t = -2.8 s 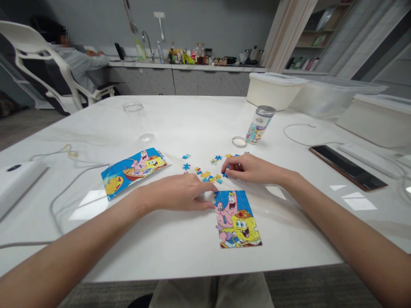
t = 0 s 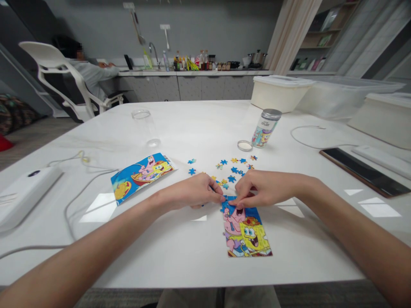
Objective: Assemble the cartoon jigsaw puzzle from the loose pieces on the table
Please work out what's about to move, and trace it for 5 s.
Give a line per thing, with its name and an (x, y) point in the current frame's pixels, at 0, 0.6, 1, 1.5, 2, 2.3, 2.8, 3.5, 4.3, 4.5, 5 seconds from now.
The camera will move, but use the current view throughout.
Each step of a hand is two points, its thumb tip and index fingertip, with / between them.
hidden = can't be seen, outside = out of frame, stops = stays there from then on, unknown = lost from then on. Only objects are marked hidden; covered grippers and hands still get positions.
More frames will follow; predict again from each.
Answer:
blue jigsaw piece: (224, 204) (213, 177) (211, 176) (199, 187) (199, 187) hidden hidden hidden hidden hidden hidden
blue jigsaw piece: (232, 179) (232, 179) (232, 179) (232, 179) (232, 179) (233, 180) (231, 178) (214, 194) (224, 195) stops
left hand: (224, 202)/(222, 202) (219, 177)/(213, 180) (212, 174)/(208, 176) (198, 184)/(192, 186) (198, 191)/(194, 188) (194, 198)/(195, 196) (192, 196)/(198, 195) (192, 201)/(201, 200) (199, 203)/(205, 201) (200, 214)/(218, 214) (204, 222)/(227, 222)
right hand: (236, 210)/(242, 217) (237, 209)/(237, 215) (240, 167)/(237, 171) (244, 164)/(242, 167) (238, 174)/(232, 174) (239, 182)/(234, 180) (239, 180)/(231, 180) (221, 196)/(218, 195) (226, 193)/(218, 193) (227, 194)/(220, 194) (226, 196)/(220, 198)

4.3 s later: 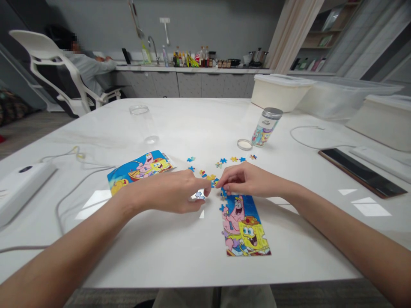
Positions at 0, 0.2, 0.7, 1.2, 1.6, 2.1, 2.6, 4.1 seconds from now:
left hand: (198, 202)/(204, 200) (199, 213)/(217, 213) (202, 221)/(226, 221) (204, 222)/(222, 223) (204, 224)/(222, 223) (204, 224)/(223, 222) (214, 222)/(212, 227) (219, 212)/(215, 217)
right hand: (225, 192)/(217, 192) (226, 193)/(219, 192) (226, 195)/(219, 197) (225, 198)/(219, 199) (223, 197)/(221, 198) (222, 191)/(219, 195) (225, 185)/(222, 190) (236, 170)/(232, 169)

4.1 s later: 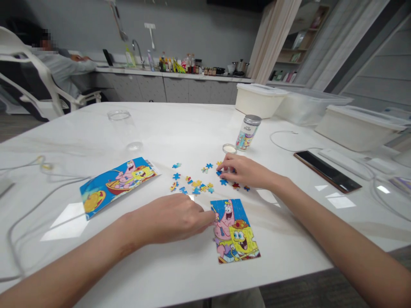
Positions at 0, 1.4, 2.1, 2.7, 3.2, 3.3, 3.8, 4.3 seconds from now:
blue jigsaw piece: (219, 173) (206, 204) stops
left hand: (205, 219)/(201, 225) (201, 203)/(200, 210) (201, 206)/(199, 211) (203, 208)/(199, 213) (209, 208)/(207, 205) (208, 207)/(208, 206) (205, 212)/(207, 213) (201, 211)/(203, 206)
right hand: (222, 175)/(218, 174) (208, 189)/(211, 195) (212, 198)/(212, 204) stops

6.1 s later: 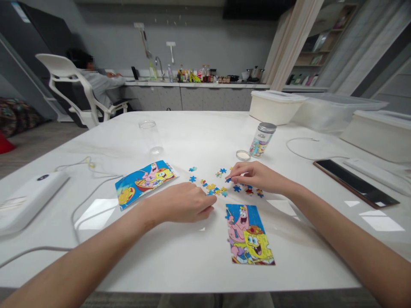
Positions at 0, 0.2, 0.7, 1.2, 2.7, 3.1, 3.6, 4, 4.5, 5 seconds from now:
blue jigsaw piece: hidden hidden hidden (237, 174) (225, 203) (240, 178) (243, 181) stops
left hand: (207, 206)/(201, 209) (202, 209)/(196, 211) (200, 203)/(192, 207) (179, 178)/(170, 188) (195, 194)/(186, 203) (194, 194)/(185, 203) stops
right hand: (231, 180)/(228, 183) (232, 180)/(231, 182) (238, 176)/(232, 177) (239, 176)/(239, 175) (225, 202)/(224, 201) (239, 178)/(238, 178) (243, 177)/(241, 177) (257, 169)/(252, 172) (259, 184)/(256, 182) (259, 185)/(257, 183)

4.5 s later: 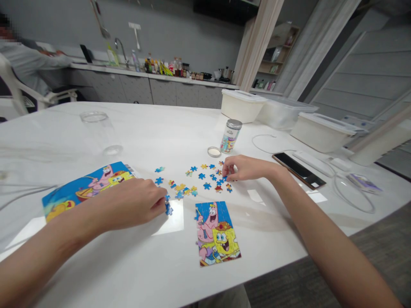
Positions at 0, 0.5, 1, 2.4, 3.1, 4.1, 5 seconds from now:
blue jigsaw piece: (225, 178) (225, 178) (203, 199) hidden hidden hidden hidden
blue jigsaw piece with yellow line: hidden hidden hidden (217, 174) (197, 192) (191, 205) (192, 208)
left hand: (157, 199)/(147, 208) (156, 199)/(146, 209) (158, 199)/(147, 211) (156, 200)/(146, 209) (162, 204)/(151, 214) (172, 226)/(186, 221) (176, 220)/(185, 220)
right hand: (228, 180)/(225, 178) (228, 181)/(226, 179) (202, 197)/(199, 195) (218, 177)/(214, 177) (202, 195)/(198, 194) (193, 204)/(187, 205) (190, 206)/(184, 206)

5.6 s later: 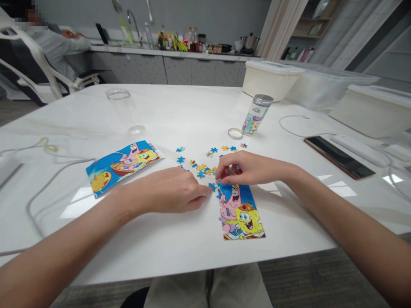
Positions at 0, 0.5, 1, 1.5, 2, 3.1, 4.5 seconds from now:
left hand: (200, 197)/(202, 199) (202, 194)/(209, 193) (210, 190)/(211, 187) (211, 191)/(211, 186) (212, 189)/(212, 186) (208, 193)/(208, 190) (208, 194)/(209, 193)
right hand: (222, 184)/(218, 184) (229, 190)/(222, 186) (230, 190)/(222, 186) (230, 191)/(222, 186) (230, 191)/(222, 186) (230, 190)/(223, 186) (228, 193)/(223, 188)

